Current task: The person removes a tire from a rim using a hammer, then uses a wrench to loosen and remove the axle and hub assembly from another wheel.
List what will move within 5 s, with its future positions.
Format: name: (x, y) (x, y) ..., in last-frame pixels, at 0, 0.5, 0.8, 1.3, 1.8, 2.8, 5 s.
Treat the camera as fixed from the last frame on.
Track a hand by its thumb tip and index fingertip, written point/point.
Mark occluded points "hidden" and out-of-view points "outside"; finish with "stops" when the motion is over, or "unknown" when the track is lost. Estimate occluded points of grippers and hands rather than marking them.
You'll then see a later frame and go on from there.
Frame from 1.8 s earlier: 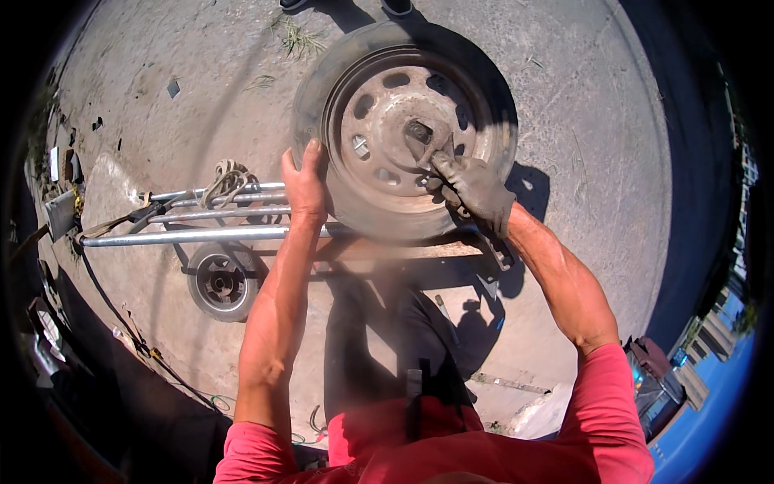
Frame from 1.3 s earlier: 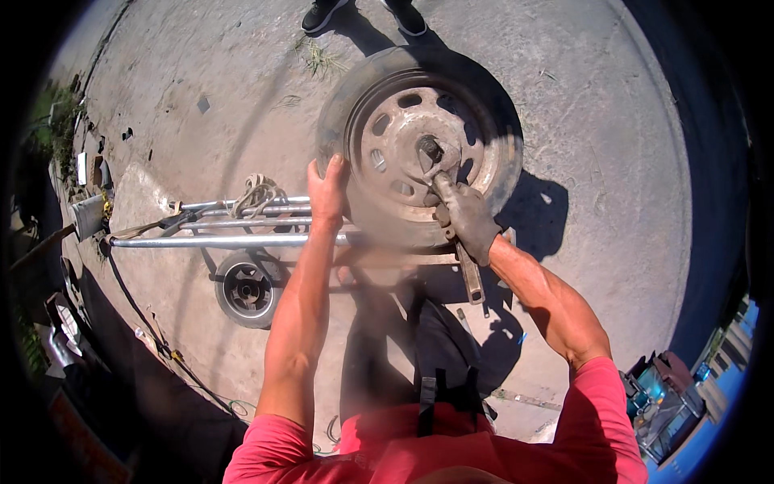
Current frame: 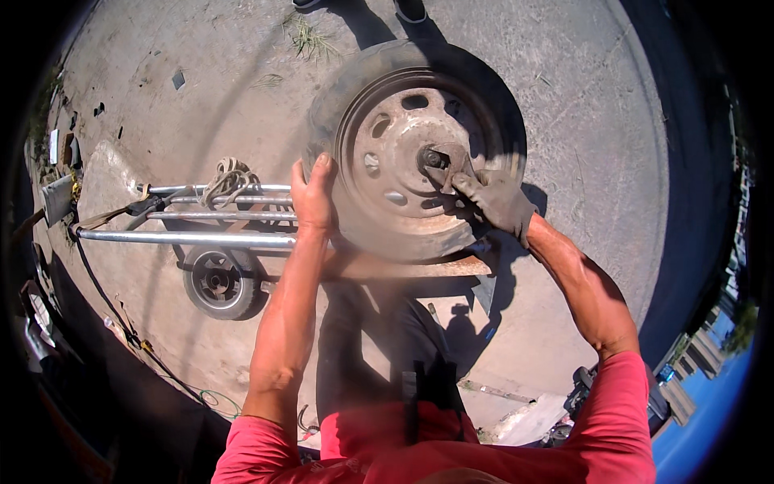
large adjustable wrench: (486, 202) (461, 234) (451, 243) (483, 218) (473, 231) (450, 241) (483, 215)
dark axle nut: (432, 159) (432, 160) (433, 160) (432, 161) (434, 169) hidden (427, 180)
left hand: (323, 155)/(320, 151) (333, 159)/(321, 156) (329, 159)/(320, 155) (327, 159)/(320, 154) (325, 166)/(317, 160) (315, 193)/(309, 179) (314, 188)/(306, 178)
right hand: (454, 179)/(461, 192) (448, 189)/(437, 207) (443, 198)/(427, 215) (448, 189)/(453, 201) (447, 195)/(442, 218) (451, 259)/(443, 289) (497, 220)/(498, 235)

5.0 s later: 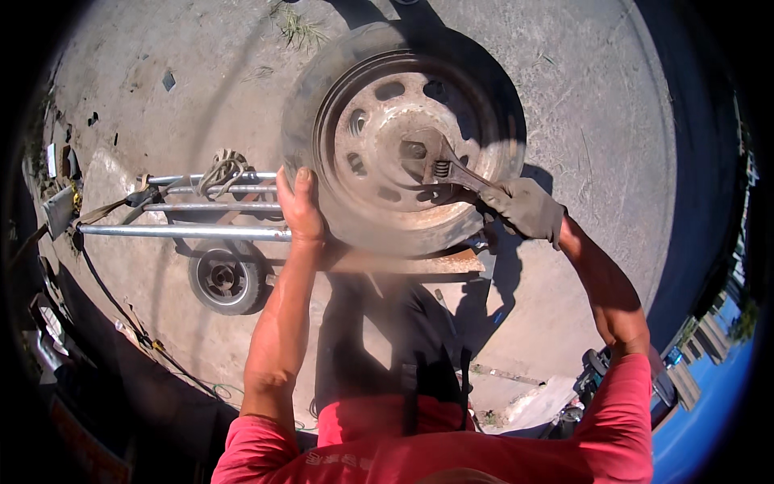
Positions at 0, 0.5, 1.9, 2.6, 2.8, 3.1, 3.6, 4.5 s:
large adjustable wrench: (475, 183) (481, 184) (422, 231) (417, 215) (418, 238) (432, 236) (467, 190) (525, 264)
dark axle nut: (414, 151) hidden (413, 154) (414, 132) (415, 132) (416, 132) (419, 132) (428, 137)
left hand: (300, 168)/(292, 160) (303, 173)/(303, 161) (299, 163)/(293, 155) (296, 117)/(287, 103) (295, 114)/(285, 99) (296, 106)/(287, 91) (296, 98)/(290, 81) (373, 296)/(360, 282)
right hand: (490, 187)/(493, 204) (509, 201)/(514, 228) (419, 264)/(400, 291) (398, 269)/(394, 275) (402, 254)/(404, 278) (425, 247)/(420, 280) (485, 219)/(492, 249) (523, 296)/(507, 313)

